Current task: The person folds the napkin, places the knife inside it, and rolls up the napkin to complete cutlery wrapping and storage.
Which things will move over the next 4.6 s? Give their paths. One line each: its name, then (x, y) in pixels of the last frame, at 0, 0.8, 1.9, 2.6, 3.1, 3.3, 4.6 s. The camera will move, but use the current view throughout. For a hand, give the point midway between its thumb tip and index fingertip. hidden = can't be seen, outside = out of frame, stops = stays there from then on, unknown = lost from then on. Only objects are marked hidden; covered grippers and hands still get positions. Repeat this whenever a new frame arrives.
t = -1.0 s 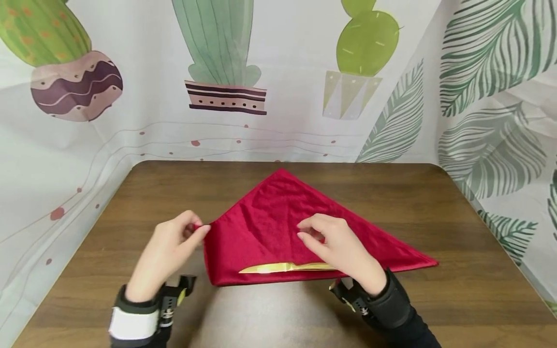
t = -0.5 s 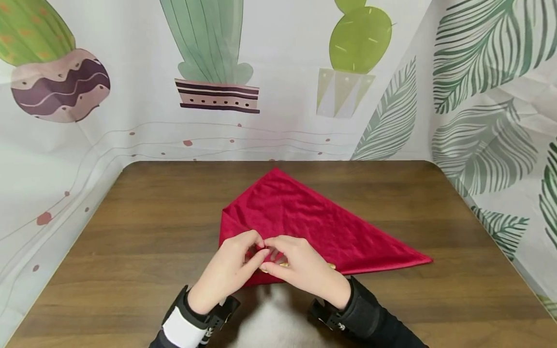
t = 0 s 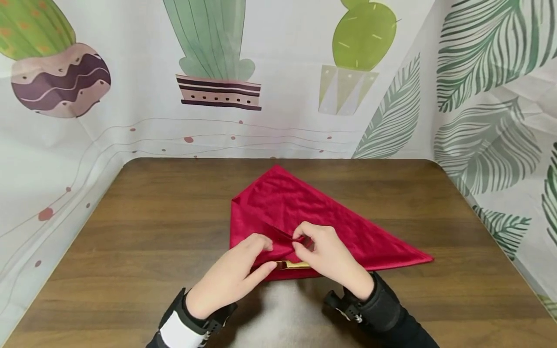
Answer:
left hand: (270, 260) (250, 288) (258, 293) (247, 216) (244, 208) (242, 213) (242, 250)
right hand: (291, 245) (329, 263) (300, 287) stops

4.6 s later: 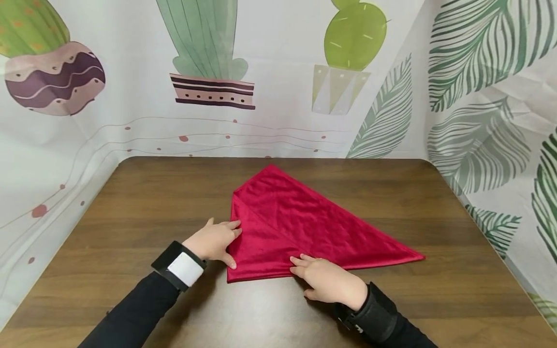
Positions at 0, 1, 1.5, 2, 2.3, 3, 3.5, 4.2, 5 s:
red cloth napkin: (286, 230) (287, 230) (286, 230) (287, 229) (287, 229) (285, 223) (278, 220) (275, 227) (272, 226)
left hand: (235, 248) (289, 282) (302, 287) (302, 286) (302, 284) (304, 245) (305, 249) (252, 261) (225, 270)

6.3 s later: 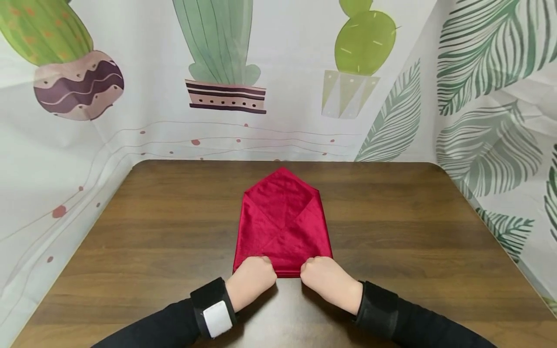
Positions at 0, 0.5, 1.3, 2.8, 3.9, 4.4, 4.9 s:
red cloth napkin: (283, 228) (283, 227) (283, 223) (280, 221) (281, 214) (280, 211) (280, 208)
left hand: (259, 275) (267, 271) (255, 262) (256, 263) (265, 243) (270, 243) (276, 238)
right hand: (309, 275) (304, 275) (308, 264) (310, 255) (301, 248) (295, 245) (292, 238)

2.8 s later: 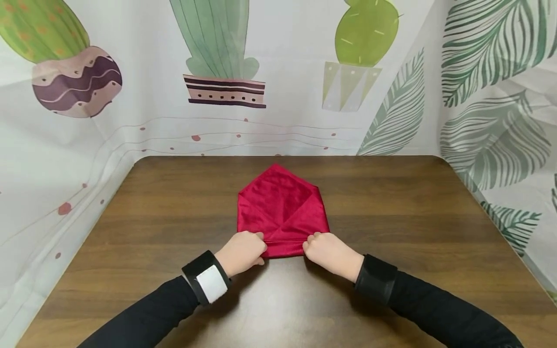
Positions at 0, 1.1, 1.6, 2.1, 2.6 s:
red cloth napkin: (280, 217) (281, 210) stops
left hand: (257, 259) (266, 239) (271, 239) (277, 234) (273, 228)
right hand: (310, 251) (301, 243) (295, 240) (292, 233) (291, 230)

